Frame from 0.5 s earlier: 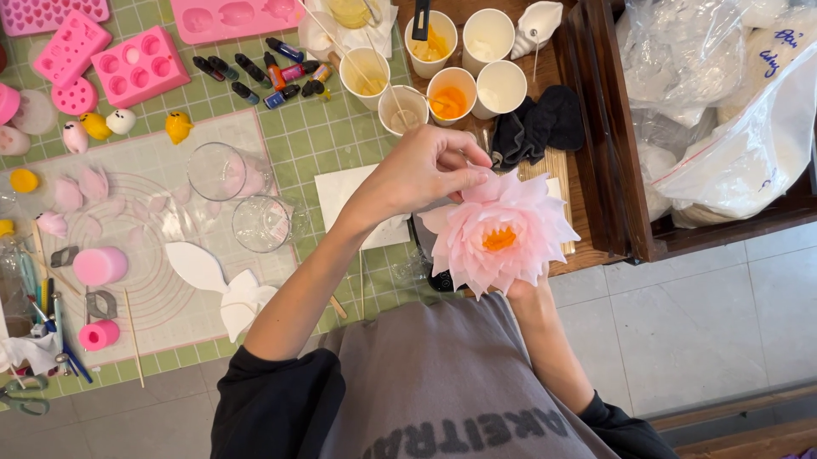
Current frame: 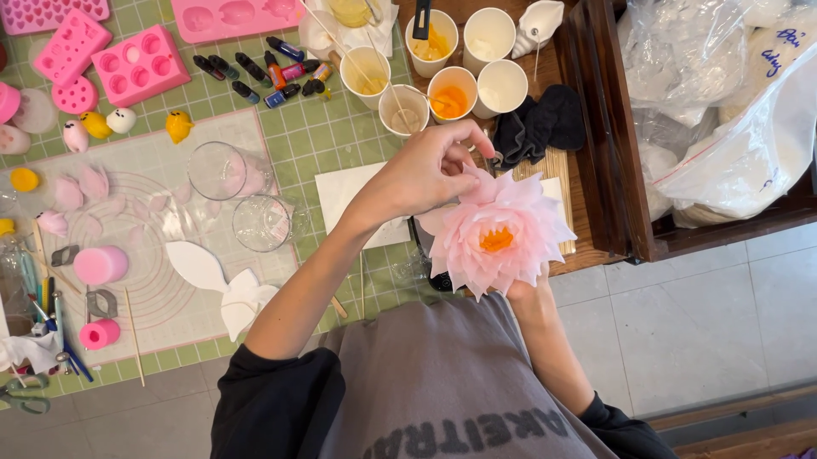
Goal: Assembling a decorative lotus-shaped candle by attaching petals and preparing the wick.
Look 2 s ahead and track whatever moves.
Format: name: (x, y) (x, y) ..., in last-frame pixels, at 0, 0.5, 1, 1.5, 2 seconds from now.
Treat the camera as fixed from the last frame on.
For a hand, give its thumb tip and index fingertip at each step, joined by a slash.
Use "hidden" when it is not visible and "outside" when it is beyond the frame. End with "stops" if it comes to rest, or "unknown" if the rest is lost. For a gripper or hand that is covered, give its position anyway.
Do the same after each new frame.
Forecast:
pink lotus candle: (497, 235) (496, 210) (502, 196) (492, 174) (494, 175)
left hand: (474, 183)/(483, 159) (466, 140)/(468, 118) (520, 225)/(524, 157) (556, 274)/(555, 192) (553, 299)/(552, 206)
right hand: (519, 210)/(480, 207) (514, 184)/(477, 190) (531, 184)/(502, 156) (465, 183)/(479, 154) (459, 182)/(478, 146)

